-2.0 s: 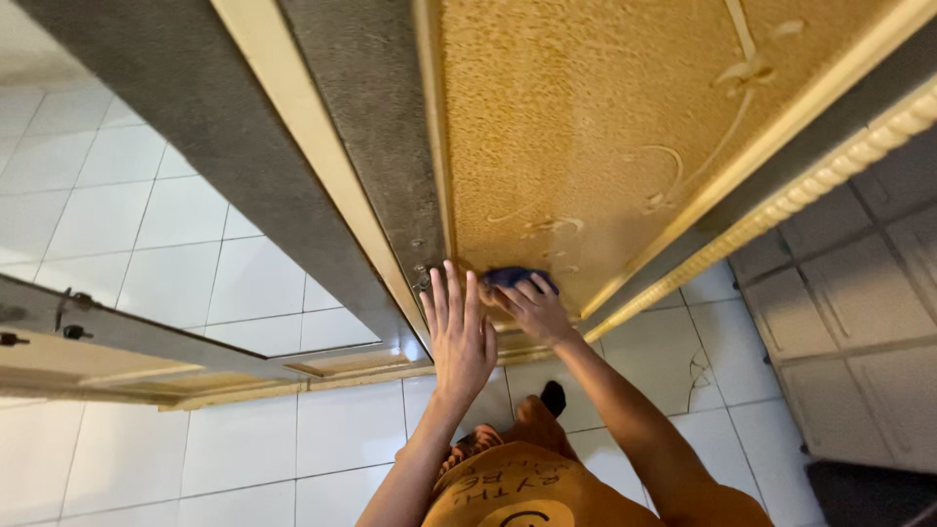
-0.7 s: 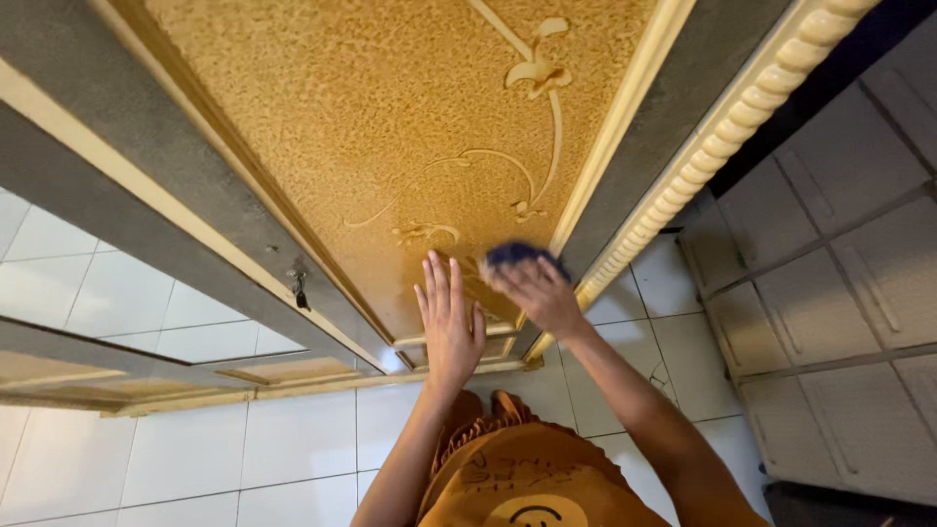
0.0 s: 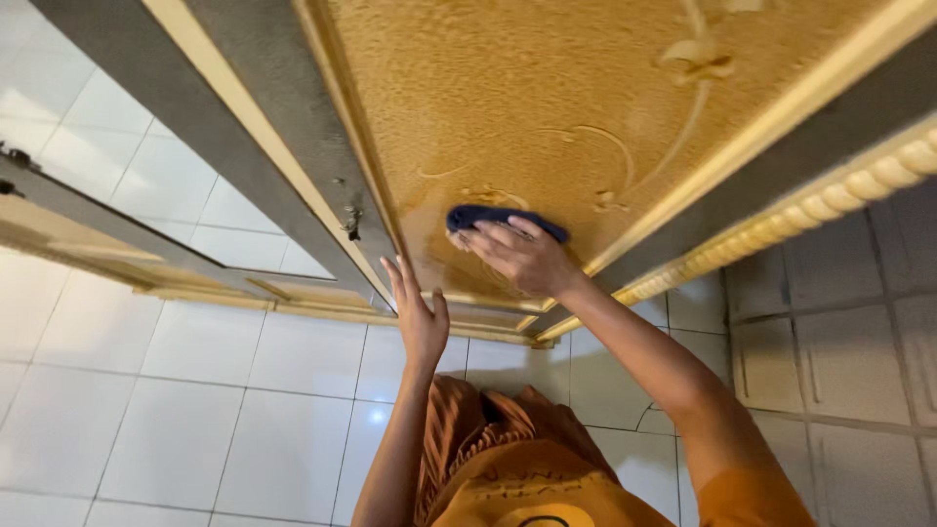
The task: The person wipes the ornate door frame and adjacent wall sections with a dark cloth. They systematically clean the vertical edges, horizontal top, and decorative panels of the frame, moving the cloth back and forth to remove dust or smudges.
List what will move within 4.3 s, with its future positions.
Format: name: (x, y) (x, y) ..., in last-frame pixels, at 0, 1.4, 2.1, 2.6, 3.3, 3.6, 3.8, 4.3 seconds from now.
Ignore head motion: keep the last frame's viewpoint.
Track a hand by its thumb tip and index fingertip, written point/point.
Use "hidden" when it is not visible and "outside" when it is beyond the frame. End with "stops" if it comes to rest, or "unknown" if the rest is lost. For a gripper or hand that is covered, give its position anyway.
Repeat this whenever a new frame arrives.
navy and pink patterned cloth: (498, 224) (438, 285) (392, 275) (436, 245) (398, 256) (421, 284) (430, 261) (472, 293)
left hand: (436, 293)/(399, 258) (351, 282)/(326, 243) (365, 320)/(340, 280) (368, 321)/(341, 280) (372, 313)/(344, 274) (372, 324)/(345, 285) (378, 325)/(354, 284) (396, 328)/(377, 286)
right hand: (504, 261)/(482, 247) (431, 309)/(415, 295) (371, 299)/(367, 277) (428, 266)/(412, 254) (386, 271)/(365, 258) (414, 305)/(398, 289) (424, 280)/(409, 270) (460, 310)/(449, 295)

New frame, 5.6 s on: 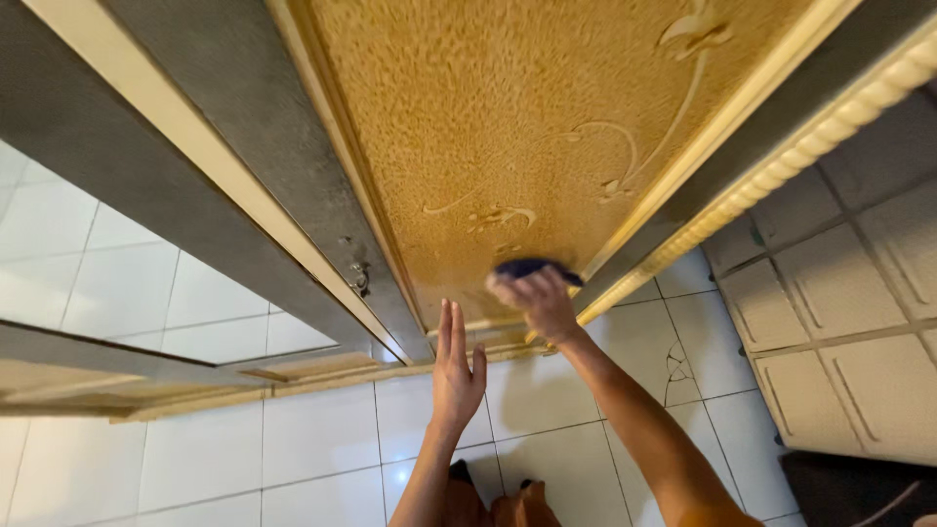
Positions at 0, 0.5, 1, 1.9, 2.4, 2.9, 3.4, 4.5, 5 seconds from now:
navy and pink patterned cloth: (527, 274) (498, 260) (463, 212) (558, 199) (483, 222) outside hidden hidden hidden
left hand: (477, 345)/(452, 301) (458, 331)/(438, 283) (425, 297)/(375, 255) (460, 251)/(408, 206) (423, 232)/(381, 193) (396, 75)/outside unknown
right hand: (515, 293)/(495, 280) (476, 283)/(450, 265) (415, 262)/(407, 220) (533, 238)/(510, 219) (453, 267)/(432, 227) outside unknown

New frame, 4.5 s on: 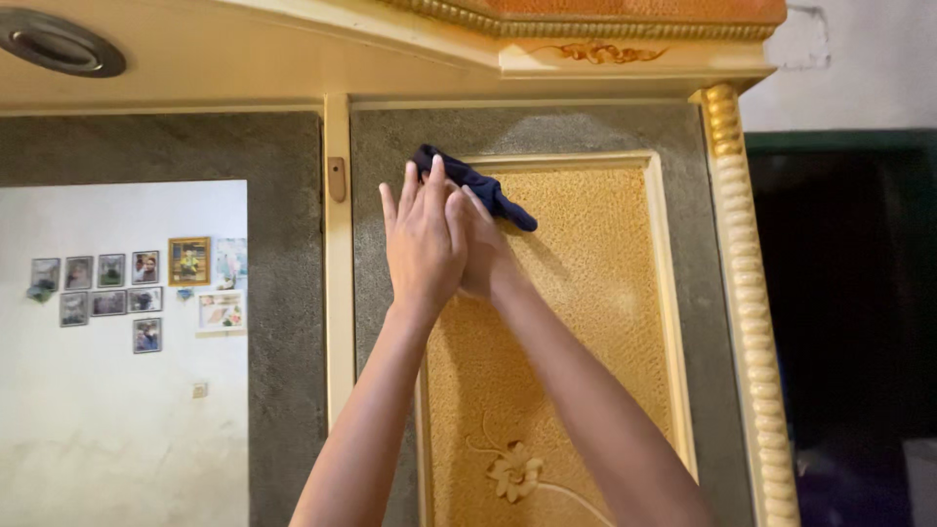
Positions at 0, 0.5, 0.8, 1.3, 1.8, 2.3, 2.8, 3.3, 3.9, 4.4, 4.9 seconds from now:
navy and pink patterned cloth: (466, 183) (612, 185) (451, 262) (611, 239) (560, 319) (646, 507) (600, 392) (504, 405) outside outside outside
left hand: (455, 200)/(436, 166) (459, 263)/(454, 213) (445, 266)/(419, 226) (489, 314)/(469, 267) (532, 360)/(520, 312) outside/(607, 501) outside/(519, 514) outside outside outside outside
right hand: (422, 235)/(420, 193) (585, 203)/(595, 159) (399, 303)/(414, 251) (561, 264)/(581, 221) (533, 358)/(513, 313) outside/(612, 516) (566, 461)/(562, 414) (475, 471)/(457, 432) outside outside outside

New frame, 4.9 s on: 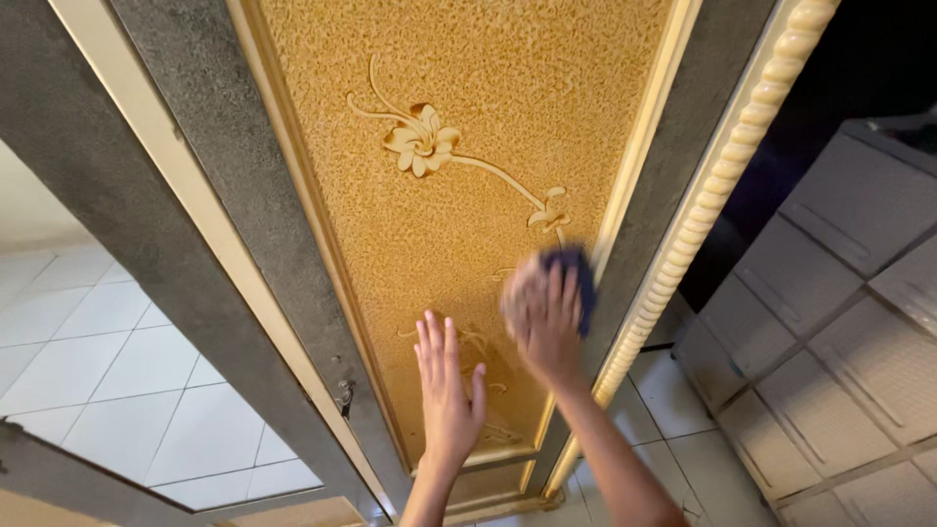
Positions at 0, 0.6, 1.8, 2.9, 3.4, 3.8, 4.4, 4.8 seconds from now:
navy and pink patterned cloth: (553, 285) (513, 285) (448, 261) (586, 292) (692, 138) outside hidden hidden
left hand: (475, 365)/(444, 320) (399, 389)/(356, 352) (416, 411)/(375, 370) (545, 366)/(521, 312) (681, 287)/(663, 216) (813, 51)/outside unknown
right hand: (511, 316)/(522, 283) (475, 317)/(476, 284) (426, 316)/(414, 283) (589, 329)/(571, 311) (635, 197)/(646, 146) (727, 69)/outside unknown

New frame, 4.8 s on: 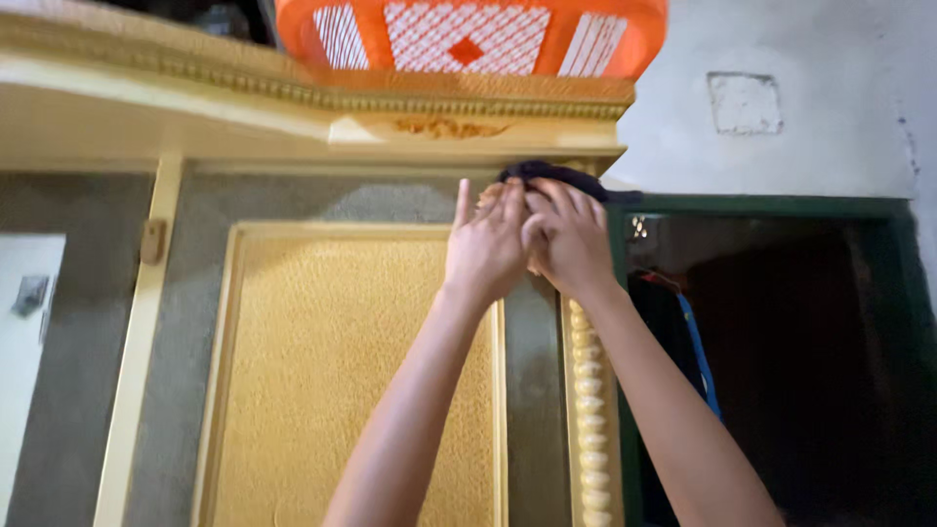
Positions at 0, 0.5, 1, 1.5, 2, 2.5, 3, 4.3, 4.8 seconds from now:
navy and pink patterned cloth: (533, 187) (532, 198) (536, 208) (536, 218) (559, 453) outside outside outside outside
left hand: (542, 221)/(519, 183) (547, 227)/(520, 190) (543, 242)/(523, 197) (542, 263)/(526, 217) outside/(558, 475) outside outside outside outside
right hand: (531, 233)/(526, 208) (539, 227)/(533, 202) (542, 222)/(540, 199) (541, 247)/(542, 216) (548, 519)/(559, 479) outside outside outside outside

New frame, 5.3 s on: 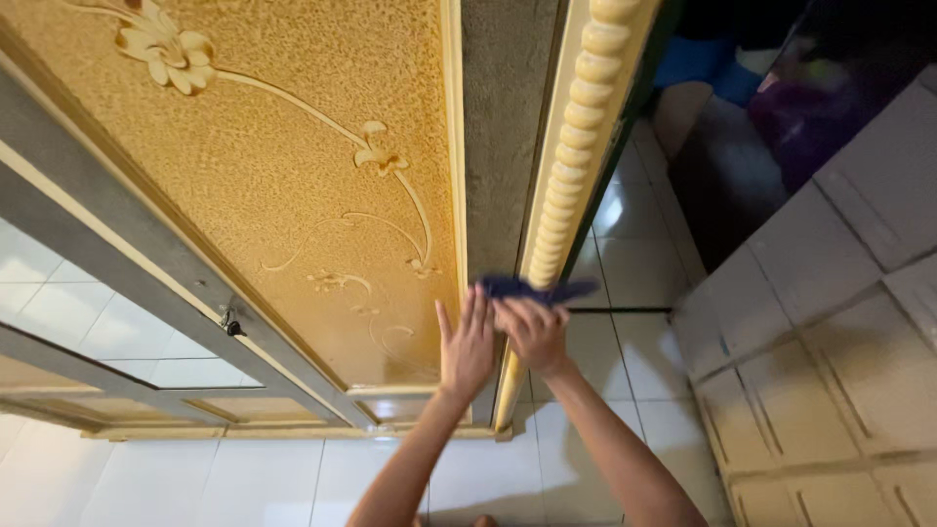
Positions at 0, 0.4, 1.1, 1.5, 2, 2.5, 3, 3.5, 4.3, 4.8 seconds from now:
navy and pink patterned cloth: (520, 296) (519, 271) (510, 289) (498, 346) (496, 323) (483, 277) (456, 252) (354, 253) (204, 301) (89, 268)
left hand: (494, 334)/(487, 296) (490, 315)/(487, 281) (491, 336)/(483, 301) (468, 390)/(473, 351) (480, 360)/(464, 322) (470, 358)/(453, 315) (415, 357)/(396, 310) (301, 367)/(287, 319) (137, 345)/(103, 297) (66, 351)/(6, 299)
right hand: (499, 321)/(496, 300) (508, 302)/(501, 293) (507, 316)/(498, 308) (484, 368)/(482, 359) (481, 341)/(475, 326) (466, 300)/(462, 285) (441, 288)/(437, 271) (343, 290)/(338, 270) (186, 319)/(183, 304) (66, 304)/(51, 283)

